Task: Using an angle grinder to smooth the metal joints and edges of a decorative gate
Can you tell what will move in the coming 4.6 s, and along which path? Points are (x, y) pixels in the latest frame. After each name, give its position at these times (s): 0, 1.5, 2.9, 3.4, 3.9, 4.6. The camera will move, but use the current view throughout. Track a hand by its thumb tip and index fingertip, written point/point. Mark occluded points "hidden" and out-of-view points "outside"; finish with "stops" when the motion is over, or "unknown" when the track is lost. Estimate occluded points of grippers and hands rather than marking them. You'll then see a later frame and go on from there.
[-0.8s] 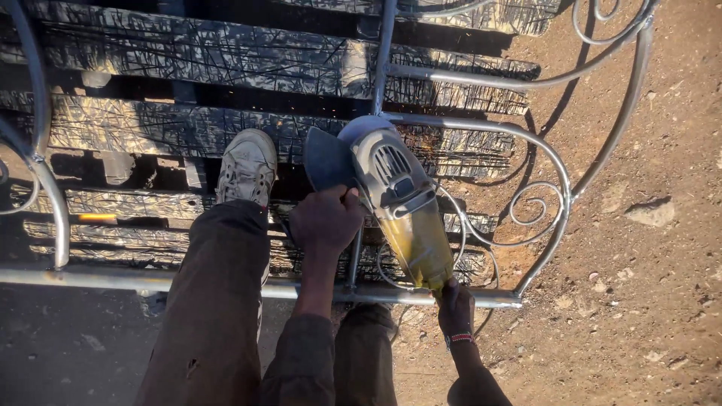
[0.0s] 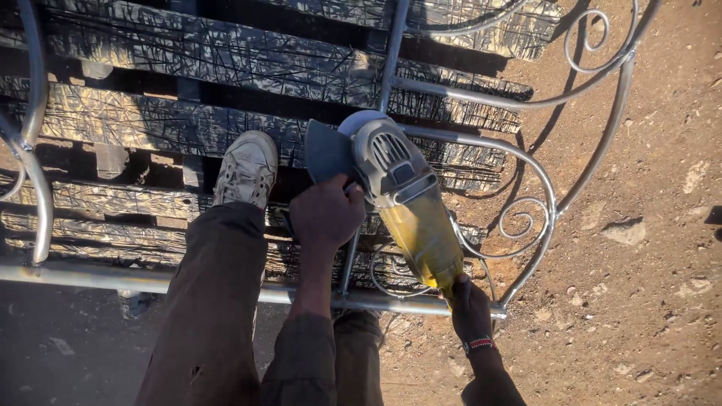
yellow angle grinder: (411, 208) (522, 47) (427, 164) (448, 170) (423, 175) (422, 164)
left hand: (356, 187)/(346, 200) (425, 75)/(423, 82) (365, 149)/(361, 139) (411, 148)/(406, 145) (364, 159)/(363, 154) (355, 153)/(358, 147)
right hand: (462, 275)/(453, 304) (659, 42)/(660, 117) (487, 234)/(480, 271) (513, 240)/(481, 265) (471, 257)/(450, 287) (484, 239)/(477, 269)

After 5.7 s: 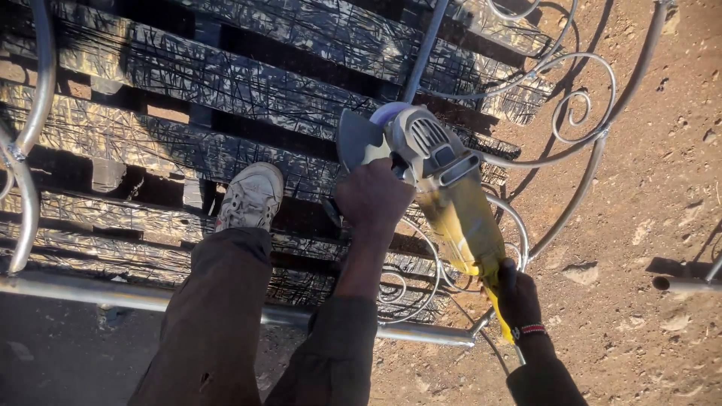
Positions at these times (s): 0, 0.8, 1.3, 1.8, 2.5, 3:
yellow angle grinder: (449, 197) (548, 66) (538, 75) (566, 67) (565, 70) (529, 100)
left hand: (410, 175)/(400, 166) (463, 115)/(454, 122) (472, 139)/(471, 146) (469, 113)/(468, 114) (463, 118)/(460, 113) (436, 160)/(430, 159)

